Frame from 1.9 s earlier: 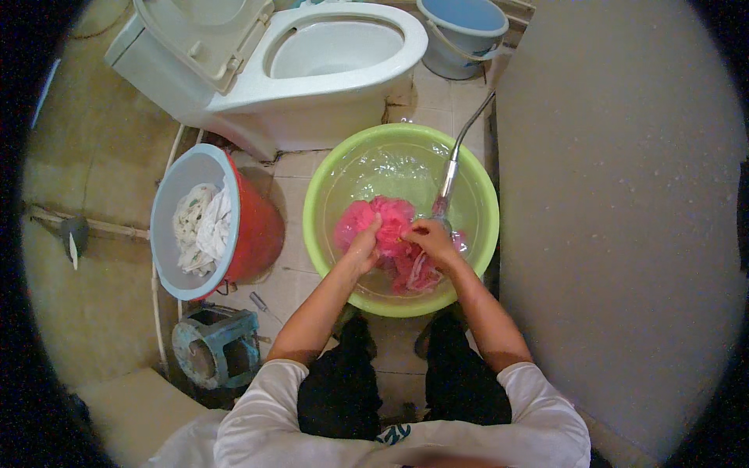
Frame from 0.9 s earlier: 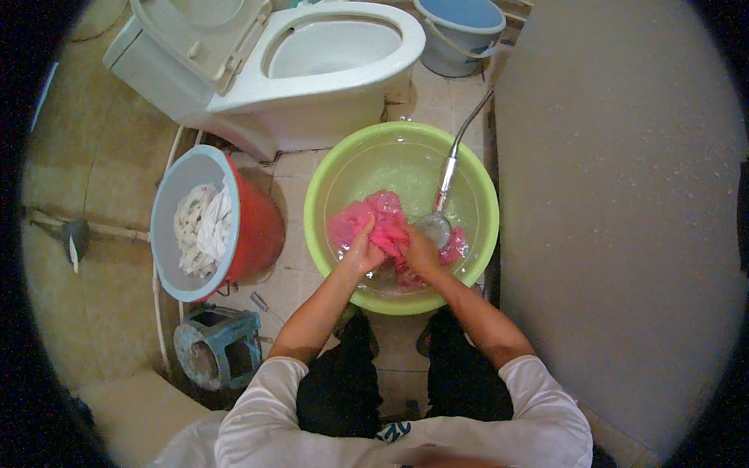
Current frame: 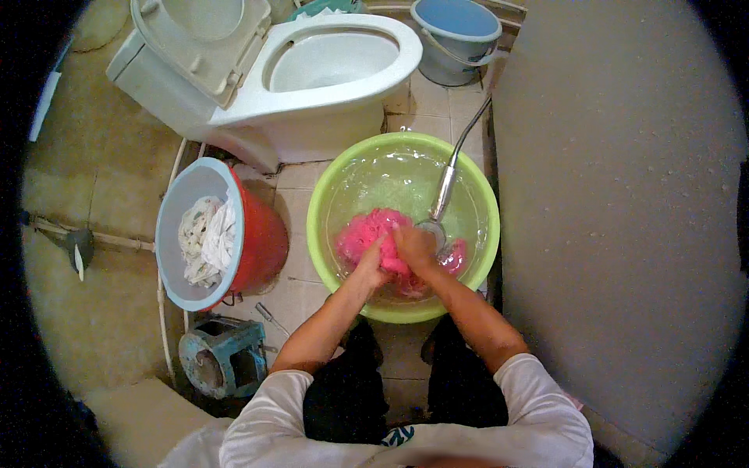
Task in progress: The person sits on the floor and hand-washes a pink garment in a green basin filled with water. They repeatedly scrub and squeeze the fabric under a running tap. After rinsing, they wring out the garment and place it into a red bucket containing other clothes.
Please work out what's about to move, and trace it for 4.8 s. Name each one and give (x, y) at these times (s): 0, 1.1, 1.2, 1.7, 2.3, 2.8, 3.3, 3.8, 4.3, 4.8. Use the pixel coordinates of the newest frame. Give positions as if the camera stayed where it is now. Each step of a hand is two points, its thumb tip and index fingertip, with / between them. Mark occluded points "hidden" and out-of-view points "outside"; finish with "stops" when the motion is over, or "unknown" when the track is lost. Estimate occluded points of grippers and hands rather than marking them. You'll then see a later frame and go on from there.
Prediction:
left hand: (387, 232)/(403, 237) (357, 234)/(390, 235) (353, 232)/(386, 231) (376, 235)/(393, 234) (372, 235)/(382, 233) (364, 231)/(381, 233) (378, 231)/(392, 229) (384, 235)/(390, 234) (404, 262)/(409, 264) (360, 224)/(386, 227)
right hand: (396, 232)/(403, 240) (382, 247)/(384, 225) (377, 251)/(379, 230) (373, 236)/(377, 238) (392, 235)/(398, 232) (378, 258)/(381, 243) (378, 238)/(383, 237) (394, 238)/(401, 246) (390, 254)/(393, 238) (360, 279)/(362, 263)

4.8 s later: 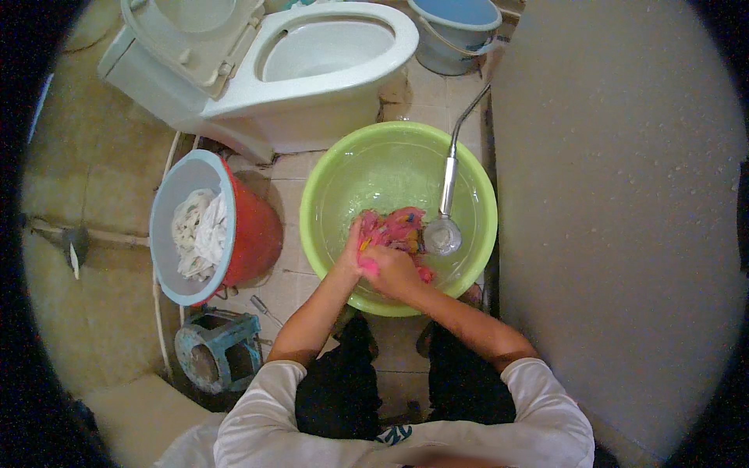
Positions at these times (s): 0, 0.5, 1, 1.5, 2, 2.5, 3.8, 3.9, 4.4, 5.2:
pink printed garment: (391, 239) (384, 231) (388, 242) (382, 238) (387, 246) (386, 247) (385, 254) (387, 256) (393, 246) (395, 249)
left hand: (366, 215)/(393, 219) (381, 227)/(395, 228) (377, 220)/(397, 224) (357, 220)/(385, 221) (371, 220)/(387, 226) (374, 224)/(385, 228) (375, 233)/(385, 233) (377, 233)/(387, 234) (381, 222)/(400, 230) (373, 213)/(391, 221)
right hand: (363, 271)/(366, 255) (361, 259)/(366, 254) (402, 244)/(409, 240) (396, 251)/(387, 226) (357, 270)/(357, 259) (367, 255)/(371, 249) (394, 250)/(390, 225) (396, 249)/(390, 225) (359, 256)/(361, 254) (406, 227)/(413, 224)

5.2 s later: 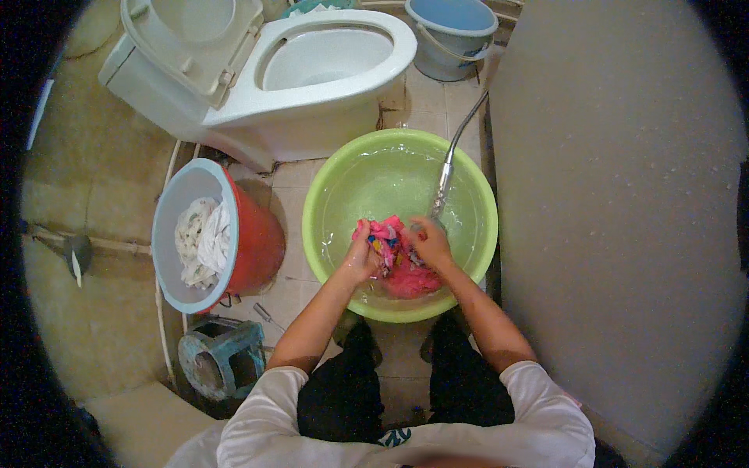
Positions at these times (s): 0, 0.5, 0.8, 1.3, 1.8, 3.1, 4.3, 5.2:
pink printed garment: (394, 255) (389, 257) (385, 258) (388, 265) (397, 252) (382, 258) (392, 255) (381, 236)
left hand: (372, 220)/(390, 227) (374, 235)/(385, 234) (366, 225)/(386, 233) (371, 229)/(394, 232) (368, 225)/(377, 222) (377, 230)/(388, 230) (351, 214)/(373, 222) (371, 236)/(382, 219)
right hand: (404, 233)/(412, 230) (393, 244)/(398, 235) (357, 270)/(363, 266) (379, 246)/(384, 248) (414, 224)/(414, 217) (367, 246)/(372, 244) (402, 219)/(412, 212) (400, 237)/(400, 210)

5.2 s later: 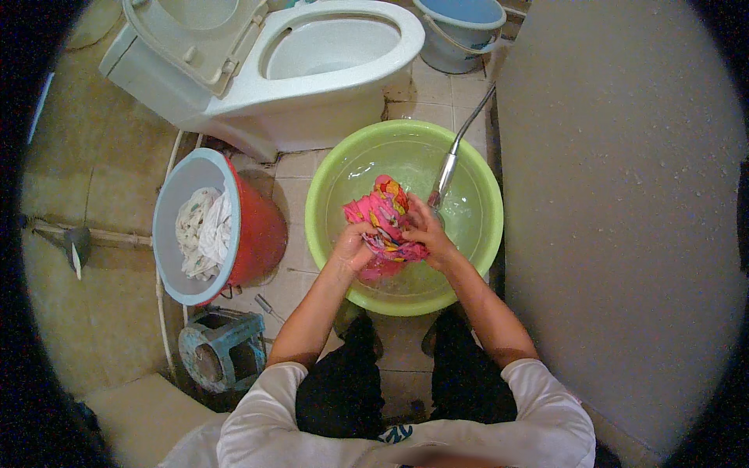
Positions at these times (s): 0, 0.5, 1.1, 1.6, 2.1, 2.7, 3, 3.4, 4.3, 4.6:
pink printed garment: (386, 227) (381, 221) (387, 227) (387, 227) (392, 230) (383, 236) (390, 230) (391, 232) (400, 235) (400, 239)
left hand: (376, 227)/(388, 210) (371, 223)/(383, 221) (368, 210)/(388, 212) (381, 217)/(402, 220) (384, 217)/(398, 224) (375, 221)/(391, 228) (376, 217)/(396, 223) (380, 226)/(394, 223) (379, 210)/(395, 210) (371, 214)/(391, 210)
right hand: (405, 228)/(406, 200) (393, 254)/(399, 216) (357, 266)/(361, 256) (364, 249)/(374, 251) (410, 228)/(415, 220) (396, 244)/(395, 229) (356, 260)/(359, 254) (363, 253)/(369, 252) (417, 213)/(414, 208) (406, 223)/(411, 210)

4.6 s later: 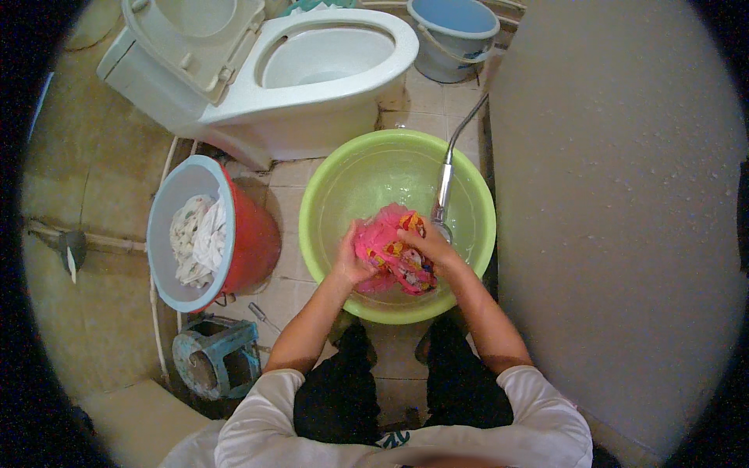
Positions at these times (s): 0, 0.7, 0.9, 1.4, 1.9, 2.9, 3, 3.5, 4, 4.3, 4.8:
pink printed garment: (393, 248) (386, 249) (381, 249) (382, 250) (384, 250) (377, 241) (376, 241) (381, 252) (377, 245) (381, 254) (377, 249)
left hand: (365, 223)/(384, 220) (372, 231)/(386, 232) (364, 223)/(385, 227) (368, 225)/(391, 226) (369, 220)/(389, 224) (371, 228)/(400, 228) (370, 231)/(396, 232) (363, 225)/(390, 226) (377, 229)/(393, 228) (370, 224)/(383, 224) (370, 235)/(377, 236)
right hand: (399, 232)/(404, 219) (397, 261)/(403, 233) (390, 257)/(393, 240) (371, 246)/(380, 247) (390, 229)/(399, 232) (389, 258)/(399, 224) (394, 257)/(402, 226) (360, 284)/(361, 266) (361, 273)/(364, 259) (396, 236)/(399, 231) (399, 270)/(397, 248)

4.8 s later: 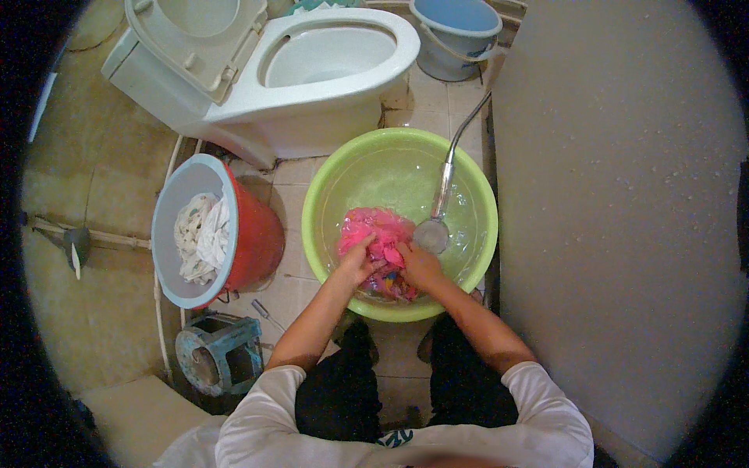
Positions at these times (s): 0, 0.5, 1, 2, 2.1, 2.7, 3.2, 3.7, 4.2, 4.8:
pink printed garment: (382, 247) (387, 249) (387, 239) (389, 242) (386, 242) (390, 247) (386, 248) (391, 244) (390, 247) (375, 262)
left hand: (374, 233)/(381, 234) (375, 220)/(399, 223) (383, 227)/(395, 225) (375, 232)/(401, 239) (372, 234)/(399, 239) (379, 222)/(400, 223) (379, 222)/(395, 225) (389, 229)/(416, 236) (372, 230)/(395, 234) (370, 228)/(385, 234)
right hand: (403, 269)/(401, 247) (363, 286)/(363, 266) (369, 266)/(376, 258) (407, 266)/(408, 226) (408, 268)/(405, 230) (366, 269)/(369, 252) (379, 245)/(385, 238) (403, 259)/(407, 225) (411, 247)/(405, 236) (371, 249)/(376, 250)

